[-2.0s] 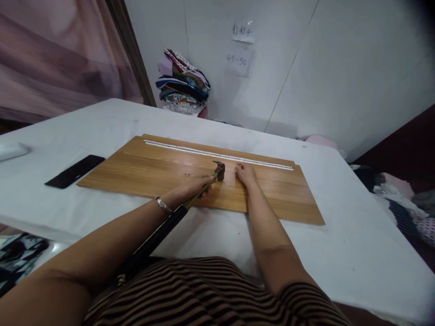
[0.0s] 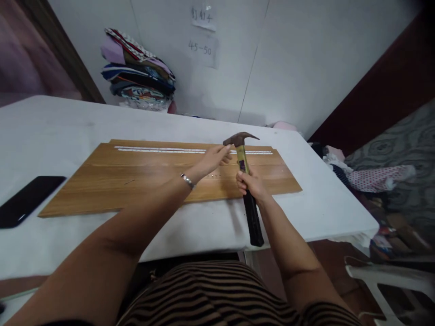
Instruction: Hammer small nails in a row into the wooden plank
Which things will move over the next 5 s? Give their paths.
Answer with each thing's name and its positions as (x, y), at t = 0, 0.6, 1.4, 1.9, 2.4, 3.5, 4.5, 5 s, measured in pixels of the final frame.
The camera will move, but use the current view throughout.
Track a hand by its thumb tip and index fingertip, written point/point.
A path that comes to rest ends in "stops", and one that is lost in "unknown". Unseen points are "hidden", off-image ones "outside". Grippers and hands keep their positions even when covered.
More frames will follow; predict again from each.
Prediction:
claw hammer with black grip: (247, 185) (236, 210) (234, 207) stops
left hand: (232, 146)/(230, 155) (174, 174)/(174, 176) (175, 175)/(175, 176) (174, 174)/(176, 176) (172, 174)/(175, 175) (173, 174)/(175, 174) stops
right hand: (234, 172)/(241, 170) (222, 199)/(226, 193) (223, 196)/(228, 194) (220, 198)/(225, 194) stops

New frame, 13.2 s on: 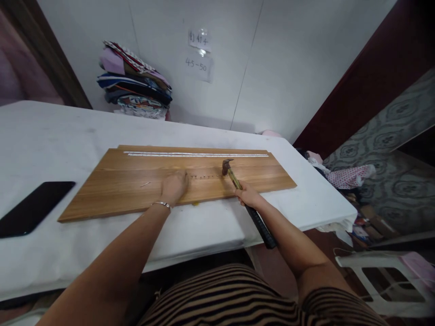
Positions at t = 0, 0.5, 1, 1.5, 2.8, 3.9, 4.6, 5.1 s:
left hand: (185, 176)/(184, 178) (185, 175)/(184, 177) (186, 175)/(184, 177) (186, 175)/(184, 178) (185, 177)/(185, 179) (152, 184)/(152, 188) (157, 185)/(155, 189) (156, 185)/(154, 189)

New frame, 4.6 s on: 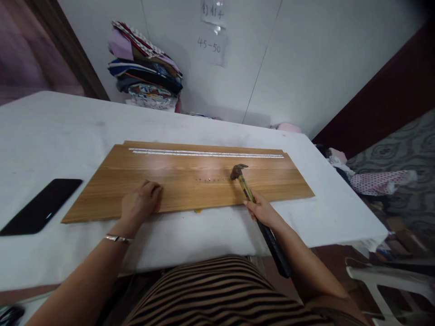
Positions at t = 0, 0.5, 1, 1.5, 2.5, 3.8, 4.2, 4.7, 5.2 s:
left hand: (160, 186)/(160, 189) (159, 186)/(159, 189) (159, 186)/(157, 190) (154, 185)/(152, 189) (155, 184)/(157, 186) (151, 189)/(153, 190) (147, 184)/(146, 183) (148, 185)/(149, 187) (149, 184)/(148, 186)

